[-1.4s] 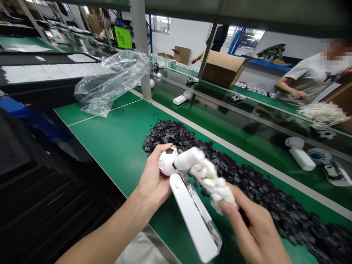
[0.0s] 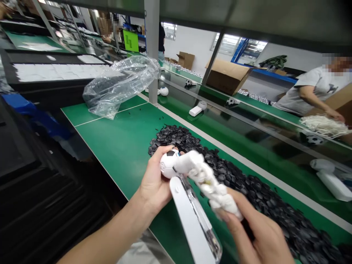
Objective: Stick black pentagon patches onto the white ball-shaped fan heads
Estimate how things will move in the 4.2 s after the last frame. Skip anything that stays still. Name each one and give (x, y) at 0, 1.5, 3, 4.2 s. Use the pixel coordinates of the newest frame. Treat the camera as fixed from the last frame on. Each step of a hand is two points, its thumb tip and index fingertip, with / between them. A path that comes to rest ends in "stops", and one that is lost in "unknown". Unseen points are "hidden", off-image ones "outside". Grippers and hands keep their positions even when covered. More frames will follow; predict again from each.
white ball-head handheld fan: (184, 197) (200, 176) (232, 187) (314, 193)
cloth-wrapped hammer with black handle: (215, 189) (239, 126) stops
black pentagon patch: hidden hidden (250, 191) (343, 198)
left hand: (173, 146)/(173, 149) (215, 138)/(213, 140) (252, 176)/(234, 176) (341, 238)/(343, 187)
right hand: (225, 209)/(217, 193) (236, 200)/(234, 193) (257, 192)/(248, 193) (346, 202)/(344, 214)

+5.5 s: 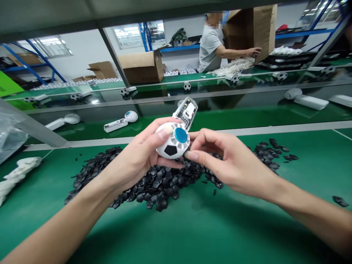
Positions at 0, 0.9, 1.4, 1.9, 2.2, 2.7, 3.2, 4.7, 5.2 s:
white ball-head handheld fan: (178, 131) (161, 119) (166, 122) (167, 122) (166, 123) (137, 117) (141, 121) hidden hidden
black pentagon patch: (186, 155) (185, 145) (184, 154) (180, 159) (178, 162) (168, 149) (158, 137) hidden hidden
black pentagon patch: hidden hidden hidden hidden hidden (183, 181) (185, 198) hidden hidden
left hand: (176, 127)/(184, 126) (187, 151)/(177, 134) (199, 158)/(178, 138) (200, 161)/(181, 144) (197, 165)/(179, 145) (172, 130)/(168, 133) (151, 114)/(167, 132) unknown
right hand: (186, 155)/(196, 163) (183, 148)/(194, 152) (186, 154)/(185, 162) (173, 186)/(169, 133) (171, 181)/(169, 135) (184, 183)/(184, 180) (196, 204)/(192, 214) (181, 203)/(159, 152) (186, 186)/(165, 152)

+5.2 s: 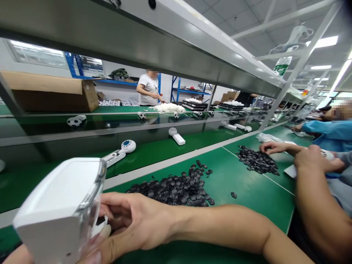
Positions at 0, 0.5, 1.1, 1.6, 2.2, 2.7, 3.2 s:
white ball-head handheld fan: hidden hidden (82, 170) (97, 169) stops
white ball-head handheld fan: (119, 153) (119, 153) (119, 153) (138, 158) (32, 184) (36, 208) outside
black pentagon patch: hidden hidden hidden hidden (133, 217) outside (125, 189)
right hand: outside/(68, 236) outside/(74, 231) (153, 154)/(152, 162) (144, 189)/(142, 194) (137, 215)/(136, 218) outside (127, 191)/(131, 195)

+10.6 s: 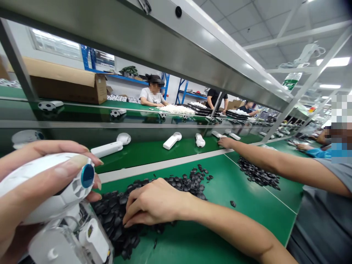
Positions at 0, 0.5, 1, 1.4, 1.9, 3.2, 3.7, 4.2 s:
white ball-head handheld fan: hidden (87, 238) (108, 234) (109, 236) (75, 238) hidden hidden (17, 201)
black pentagon patch: hidden hidden hidden (122, 224) (75, 238) hidden hidden hidden
black pentagon patch: hidden (150, 188) (157, 166) (156, 161) (154, 169) hidden hidden hidden
right hand: (124, 226)/(124, 221) (167, 191)/(156, 193) (160, 168)/(150, 167) (162, 164)/(151, 165) (148, 171)/(154, 175) unknown

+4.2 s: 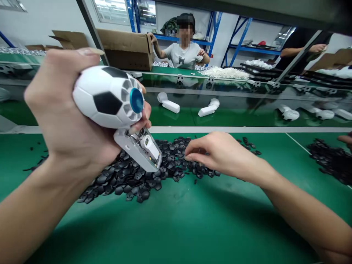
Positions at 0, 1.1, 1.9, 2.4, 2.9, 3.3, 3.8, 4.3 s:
white ball-head handheld fan: (118, 114) (185, 161) (153, 112) (146, 98) (162, 100) (162, 102) (173, 100) (176, 95)
black pentagon patch: hidden hidden hidden (201, 119) (181, 130) (177, 135) hidden hidden
left hand: (99, 59)/(105, 88) (206, 179)/(194, 176) (131, 106)/(166, 109) (136, 80)/(153, 92) (158, 114)/(178, 119) (186, 134)/(179, 125) (188, 141)/(185, 137) (190, 140)/(186, 136)

